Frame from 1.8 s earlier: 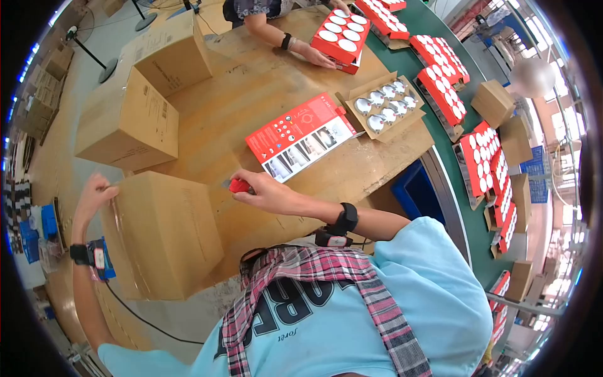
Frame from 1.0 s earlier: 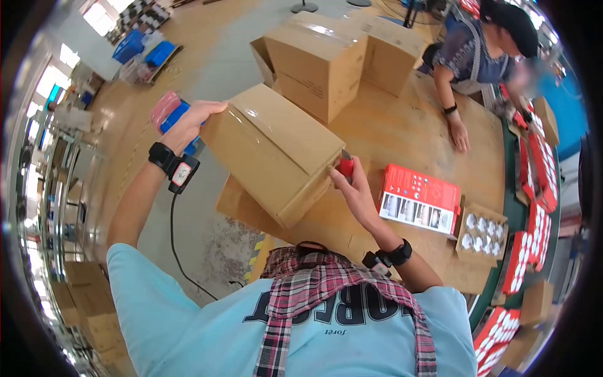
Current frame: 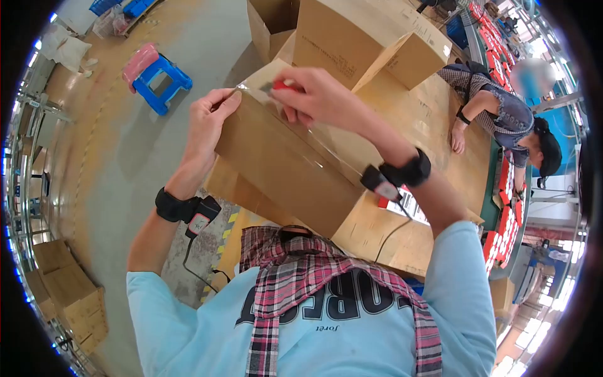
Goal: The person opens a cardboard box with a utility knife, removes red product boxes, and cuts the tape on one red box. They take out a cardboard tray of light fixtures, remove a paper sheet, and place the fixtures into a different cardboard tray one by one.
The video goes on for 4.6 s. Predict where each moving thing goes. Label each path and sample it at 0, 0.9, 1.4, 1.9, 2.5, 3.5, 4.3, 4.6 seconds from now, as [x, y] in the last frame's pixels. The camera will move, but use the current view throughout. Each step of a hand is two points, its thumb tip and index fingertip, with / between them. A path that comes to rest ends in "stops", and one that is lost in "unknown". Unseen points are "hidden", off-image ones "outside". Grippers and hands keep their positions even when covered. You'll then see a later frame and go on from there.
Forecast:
brown cardboard shipping box: [297, 156] [293, 164] [298, 175] [295, 169] [292, 162] stops
red utility knife: [281, 87] [261, 89] [262, 107] [266, 114] [321, 107] [282, 128] hidden hidden
left hand: [237, 93]/[244, 96] [241, 103]/[246, 106] [240, 113]/[244, 118] [236, 105]/[242, 108] [249, 107]/[240, 115] [251, 113]/[253, 126] [248, 111]/[255, 121] [248, 111]/[256, 121]
right hand: [277, 92]/[277, 96] [267, 93]/[268, 99] [270, 105]/[275, 105] [280, 113]/[288, 114] [311, 110]/[311, 107] [287, 135]/[290, 128] [302, 159]/[298, 147] [324, 175]/[321, 164]

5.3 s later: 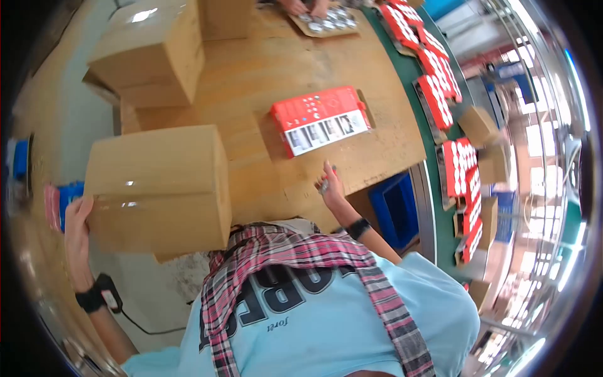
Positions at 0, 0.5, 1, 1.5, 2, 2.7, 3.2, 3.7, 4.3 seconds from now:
brown cardboard shipping box: [158, 188] [164, 194] [154, 205] [157, 201] [160, 202] [164, 215] [164, 224] [163, 213] [169, 217]
red utility knife: [327, 181] [288, 179] [223, 175] [129, 169] [130, 163] [158, 162] [179, 182] [185, 63] [176, 230]
open empty red product box: [320, 121] [325, 75] stops
left hand: [88, 198]/[96, 199] [93, 201]/[100, 199] [101, 199]/[106, 204] [120, 212]/[111, 216] [136, 212]/[126, 219] [155, 236]/[147, 237] [173, 291]/[175, 273] [209, 312]/[209, 303] [148, 249]/[101, 225]
right hand: [327, 161]/[326, 172] [323, 99]/[323, 96] [139, 168]/[126, 163] [136, 170]/[136, 161] [133, 169]/[135, 156] [163, 166]/[160, 152] [188, 209]/[171, 165] [167, 83]/[182, 84] [177, 223]/[161, 230]

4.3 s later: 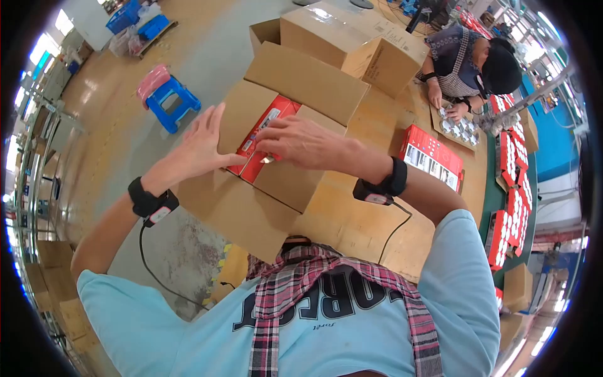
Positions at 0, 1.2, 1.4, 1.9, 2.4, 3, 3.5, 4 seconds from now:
brown cardboard shipping box: [275, 146] [281, 138] [311, 163] [365, 192] [375, 169] [381, 123] [405, 103] [441, 61]
red utility knife: [272, 156] [359, 185] [368, 188] [403, 210] hidden hidden hidden hidden
red Xanlite product box: hidden [312, 135] hidden hidden hidden hidden hidden [370, 176]
red Xanlite product box: [272, 137] [293, 131] hidden hidden hidden hidden hidden [352, 201]
red Xanlite product box: [254, 135] [265, 124] hidden hidden hidden hidden hidden [309, 196]
red Xanlite product box: hidden [237, 119] hidden hidden hidden hidden hidden [275, 178]
left hand: [235, 152]/[221, 105] [227, 178]/[234, 171] [231, 188]/[246, 166] [233, 150]/[239, 123] [354, 85]/[359, 106] [291, 142]/[282, 109] [319, 69]/[307, 44] outside
right hand: [277, 154]/[264, 147] [339, 172]/[355, 154] [366, 177]/[365, 165] [396, 191]/[390, 200] [433, 204]/[428, 190] [465, 161]/[474, 140] [533, 158]/[542, 137] unknown

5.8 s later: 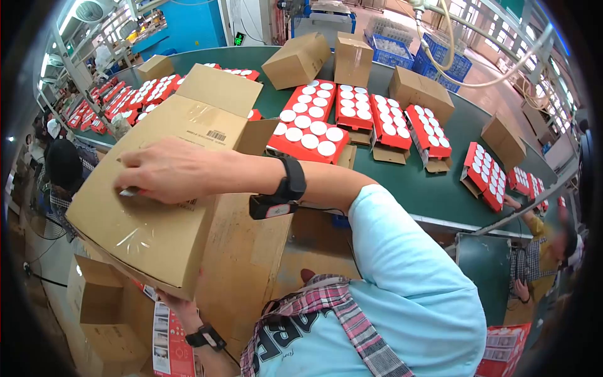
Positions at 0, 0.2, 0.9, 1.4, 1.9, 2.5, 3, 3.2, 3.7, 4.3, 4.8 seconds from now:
brown cardboard shipping box: [160, 188] [153, 174] [213, 69] [265, 41] [265, 41] hidden hidden hidden hidden hidden hidden
red utility knife: [129, 191] [237, 124] [266, 83] [277, 62] [249, 110] [199, 224] [197, 310] [211, 328] [176, 346] [179, 347] [179, 351]
red Xanlite product box: [173, 344] [173, 344] [173, 344] [173, 344] [173, 344] [199, 355] [194, 347] [187, 355] [192, 346] stops
left hand: [151, 285]/[165, 262] [151, 262]/[158, 243] [202, 101]/[193, 96] [254, 86]/[246, 86] [212, 192]/[211, 192] outside outside outside [194, 372]/[166, 367] [198, 370]/[169, 364] [202, 367]/[171, 362]
right hand: [143, 189]/[123, 182] [218, 126]/[214, 117] [271, 56]/[252, 70] [271, 55]/[274, 59] [255, 74]/[251, 77] [196, 232]/[197, 235] [198, 320]/[205, 316] [205, 332]/[214, 328] [165, 345]/[173, 351] [170, 345]/[178, 349] [172, 348]/[182, 351]

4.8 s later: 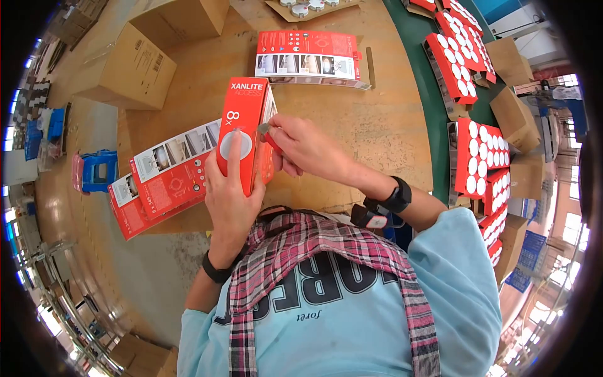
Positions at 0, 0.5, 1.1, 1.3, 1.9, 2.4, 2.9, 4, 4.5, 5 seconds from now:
red utility knife: [272, 140] [280, 145] [289, 151] [296, 151] [288, 153] [282, 154] [285, 156] [291, 157] [292, 169] [358, 113]
red Xanlite product box: [247, 133] [250, 134] [254, 137] [254, 139] [254, 139] [254, 141] [259, 141] [262, 143] [267, 145] [276, 152]
left hand: [255, 175]/[236, 134] [256, 178]/[239, 137] [261, 181]/[244, 140] [260, 181]/[245, 141] [261, 183]/[244, 142] [260, 184]/[245, 144] [259, 186]/[247, 146] [255, 187]/[250, 148] [259, 187]/[258, 149] [239, 179]/[261, 154]
right hand: [273, 130]/[271, 142] [275, 133]/[273, 146] [285, 137]/[278, 150] [286, 134]/[278, 149] [285, 141]/[282, 154] [280, 143]/[273, 154] [281, 146]/[278, 157] [285, 151]/[287, 160] [286, 160]/[285, 169] [329, 131]/[333, 109]

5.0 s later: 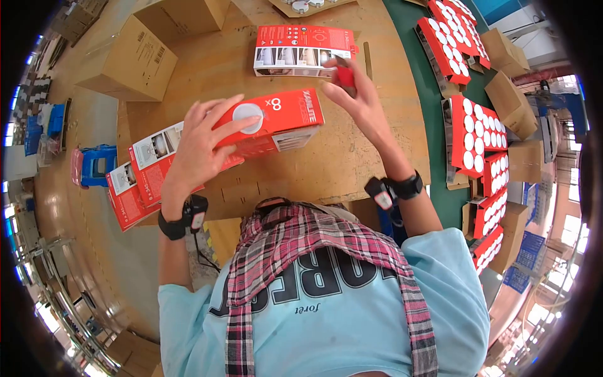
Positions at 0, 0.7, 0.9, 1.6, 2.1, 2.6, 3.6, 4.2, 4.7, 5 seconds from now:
red utility knife: [345, 75] [310, 105] [308, 107] [316, 103] [324, 94] [363, 111] [374, 155] [371, 163] [368, 155] [369, 153]
red Xanlite product box: [269, 123] [262, 127] [260, 129] [266, 131] [271, 123] [328, 135] [317, 159] [321, 170] [327, 165] [328, 166]
left hand: [231, 145]/[252, 116] [247, 138]/[195, 120] [247, 138]/[195, 122] [247, 148]/[212, 122] [258, 129]/[220, 102] [329, 122]/[314, 78] [333, 133]/[325, 128] [334, 144]/[325, 135] [344, 140]/[340, 124] [365, 142]/[364, 122]
right hand: [317, 92]/[321, 75] [292, 119]/[302, 105] [291, 122]/[302, 108] [297, 119]/[306, 106] [307, 103]/[318, 93] [346, 119]/[360, 106] [369, 157]/[363, 156] [364, 162]/[362, 162] [362, 156]/[366, 158] [365, 153]/[368, 152]

